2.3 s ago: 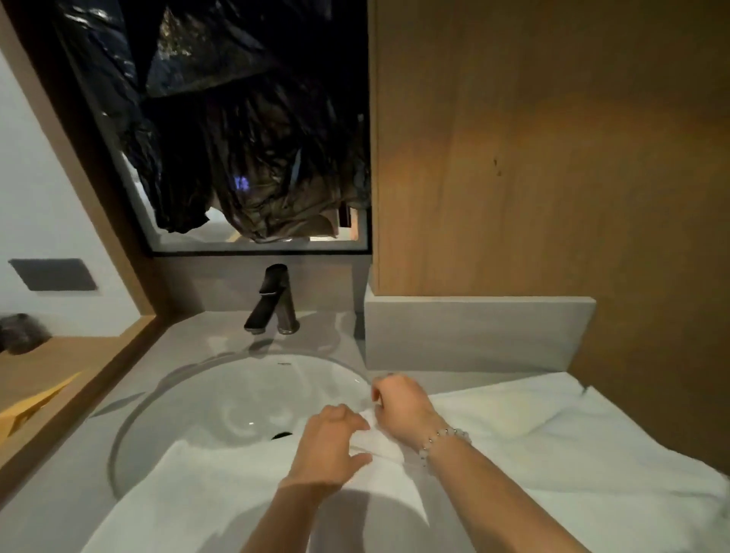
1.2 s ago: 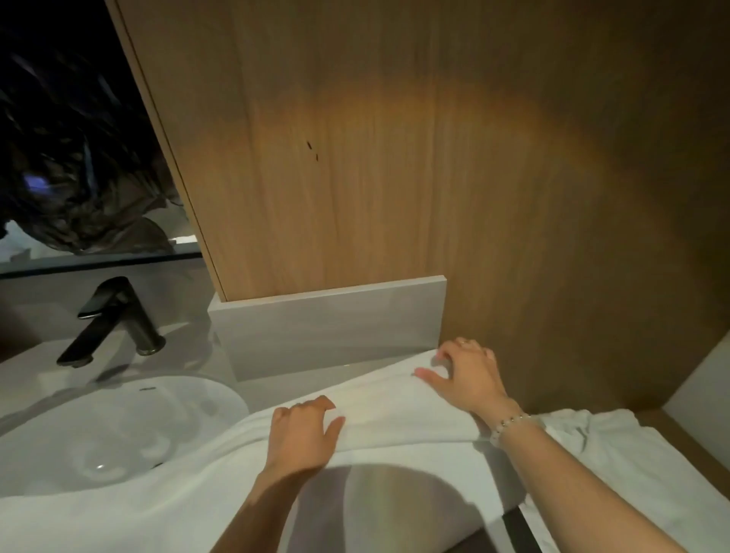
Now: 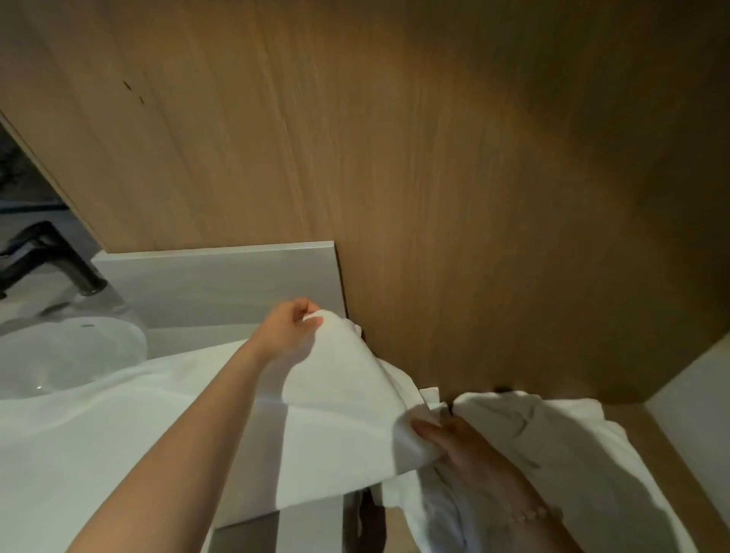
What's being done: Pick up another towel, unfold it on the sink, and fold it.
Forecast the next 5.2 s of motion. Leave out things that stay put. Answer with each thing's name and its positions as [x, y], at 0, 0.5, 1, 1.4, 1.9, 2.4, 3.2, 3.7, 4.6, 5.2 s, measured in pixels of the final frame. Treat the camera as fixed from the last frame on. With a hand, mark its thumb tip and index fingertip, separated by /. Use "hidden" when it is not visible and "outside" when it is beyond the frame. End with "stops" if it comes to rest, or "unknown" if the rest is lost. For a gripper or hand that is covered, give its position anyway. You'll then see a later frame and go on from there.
white towel: [234, 439] [204, 414] [205, 404] [199, 400] [227, 398] [231, 401] [294, 422] [198, 413] [200, 401] [197, 398]
left hand: [317, 319]/[316, 323] [359, 343]/[359, 341] [330, 391]/[344, 386] [331, 380]/[338, 372] [356, 299]/[358, 305] [352, 308]/[348, 318] [362, 305]/[355, 307] [352, 304]/[347, 307] [256, 324]/[233, 331] [257, 317]/[240, 329]
right hand: [410, 422]/[409, 438] [388, 359]/[380, 387] [376, 374]/[374, 381] [377, 344]/[361, 324] [373, 306]/[361, 299] [370, 311]/[370, 304] [415, 428]/[425, 439] [364, 312]/[358, 324] [363, 301]/[368, 306] [328, 315]/[335, 309]

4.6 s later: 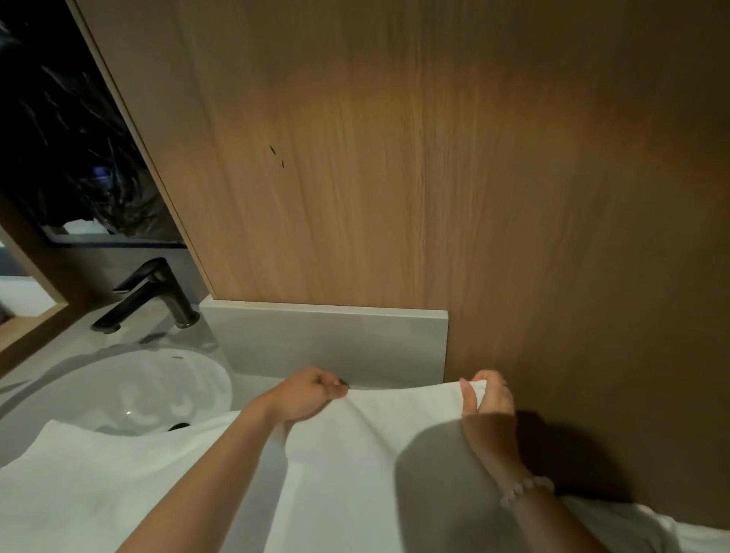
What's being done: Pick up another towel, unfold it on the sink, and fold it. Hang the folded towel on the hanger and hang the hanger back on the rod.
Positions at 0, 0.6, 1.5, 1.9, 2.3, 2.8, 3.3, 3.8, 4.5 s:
white towel: [285, 479] [287, 477] [243, 489] [244, 482] [251, 487] [234, 476] [320, 466] stops
left hand: [345, 390]/[325, 399] [351, 386]/[334, 399] [264, 424]/[229, 430] [268, 388]/[233, 400] [271, 384]/[237, 407] [220, 386]/[188, 425] [129, 464]/[119, 445] outside outside
right hand: [466, 378]/[471, 384] [429, 393]/[436, 386] [368, 393]/[370, 374] [374, 395]/[390, 393] [381, 377]/[388, 376] [391, 389]/[400, 395] [238, 457]/[257, 461] outside/[18, 519] outside

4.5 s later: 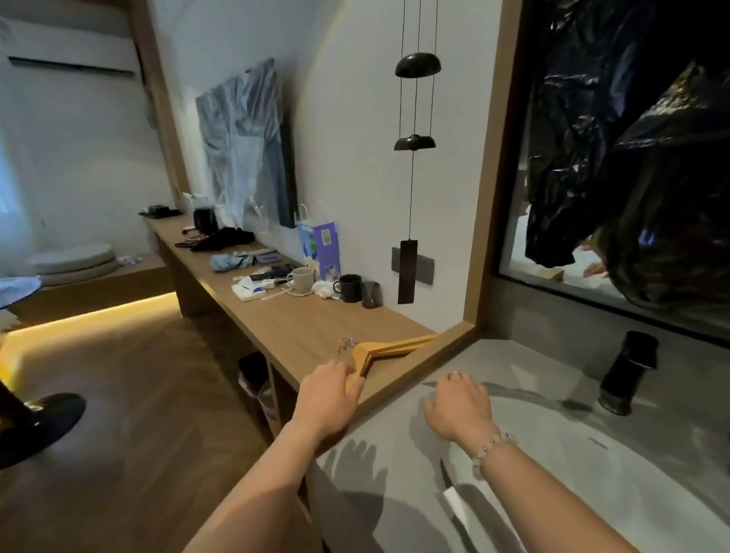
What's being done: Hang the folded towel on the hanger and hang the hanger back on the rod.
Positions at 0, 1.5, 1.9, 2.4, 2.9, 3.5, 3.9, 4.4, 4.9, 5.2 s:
white towel: [485, 525] [485, 525] [485, 525] [485, 525] [485, 525] [485, 525] [485, 525] outside outside outside
wooden hanger with metal clips: [367, 351] [351, 324] [355, 318] [401, 394] [599, 542] outside outside outside outside outside
left hand: [364, 371]/[356, 364] [343, 348]/[340, 360] [349, 345]/[344, 357] [398, 455]/[388, 466] outside outside outside [489, 533]/[439, 498] outside/[546, 530] outside
right hand: [425, 391]/[437, 378] [376, 329]/[382, 337] [389, 332]/[395, 345] [457, 429]/[461, 451] outside outside outside outside outside outside

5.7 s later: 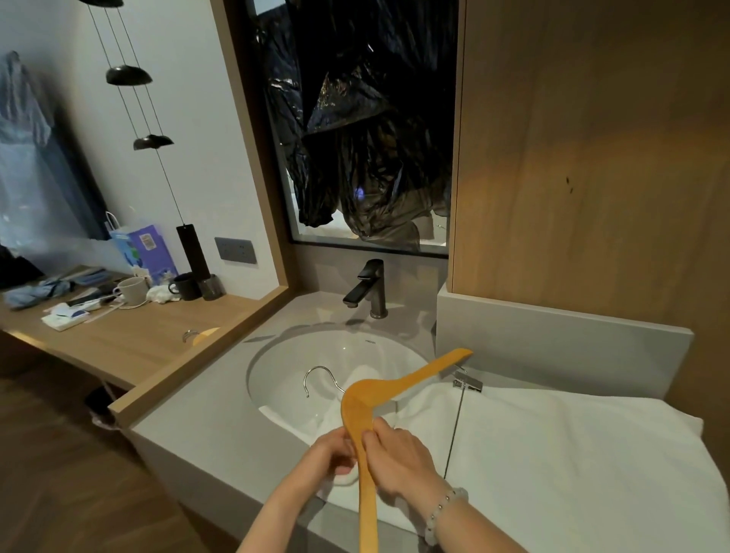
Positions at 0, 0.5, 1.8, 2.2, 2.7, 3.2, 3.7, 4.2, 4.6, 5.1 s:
white towel: [525, 462] [531, 468] [519, 464] [533, 471] [563, 476] [593, 485] [548, 463] [549, 463] [569, 474] [572, 475]
wooden hanger with metal clips: [359, 401] [334, 397] [346, 411] [361, 412] [369, 423] [376, 403] [378, 360] [372, 365] [383, 365] [370, 386]
left hand: [353, 462]/[358, 455] [329, 426]/[338, 440] [337, 432]/[346, 443] [346, 437]/[354, 446] [349, 445]/[361, 461] [359, 427]/[366, 441] [310, 423]/[308, 440] [332, 414]/[335, 413] [392, 439]/[416, 433] [383, 427]/[397, 448]
right hand: [367, 426]/[370, 444] [392, 441]/[396, 444] [604, 434]/[601, 420] [640, 449]/[633, 431] [694, 455]/[680, 448] [497, 404]/[502, 395] [378, 429]/[381, 411] [370, 431]/[374, 422] [382, 423]/[382, 397] [427, 405]/[422, 417]

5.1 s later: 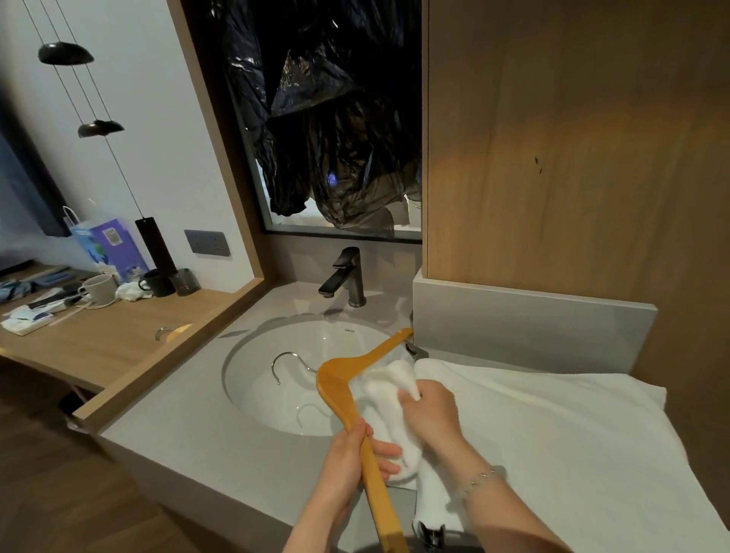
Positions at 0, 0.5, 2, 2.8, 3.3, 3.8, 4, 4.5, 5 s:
white towel: [542, 450] [537, 457] [427, 456] [411, 443] [418, 436] [437, 429] [445, 420] [444, 422] [460, 448]
wooden hanger with metal clips: [334, 380] [341, 393] [245, 408] [391, 406] stops
left hand: [358, 416]/[373, 436] [357, 428]/[374, 443] [281, 384]/[261, 379] outside/[520, 540] [540, 509]/[550, 490] [653, 531]/[656, 513] [663, 541]/[664, 525] [655, 536]/[638, 468] [346, 368]/[314, 352]
right hand: [402, 391]/[398, 404] [663, 462]/[666, 456] [512, 452]/[523, 471] [617, 519]/[626, 509] [630, 537]/[617, 502] [626, 534]/[614, 501] [631, 542]/[620, 514] [637, 535]/[622, 498] [624, 500]/[620, 471]

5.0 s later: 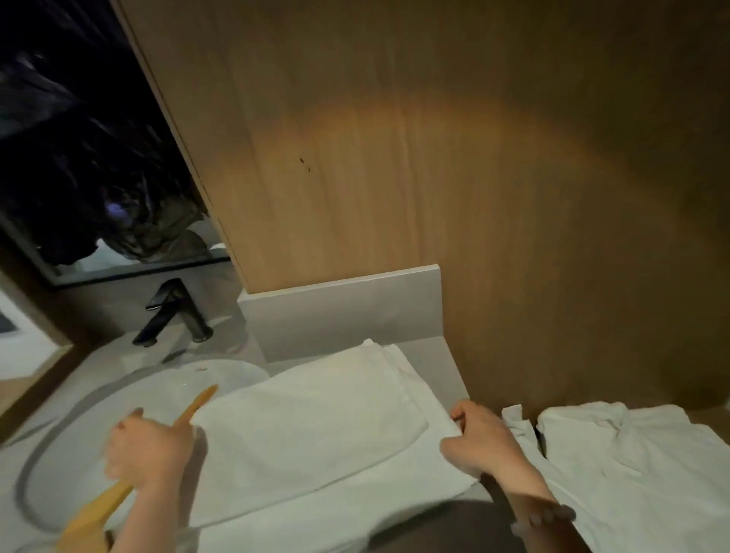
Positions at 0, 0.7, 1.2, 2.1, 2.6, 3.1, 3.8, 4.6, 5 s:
white towel: [325, 450] [303, 447] [362, 441] [579, 243] outside outside hidden hidden hidden
wooden hanger with metal clips: [91, 522] [70, 533] [138, 426] outside hidden hidden hidden hidden hidden
left hand: [181, 421]/[135, 418] outside [108, 475]/[59, 468] outside outside outside unknown
right hand: [446, 440]/[444, 415] outside/[99, 548] [128, 444]/[138, 440] outside unknown

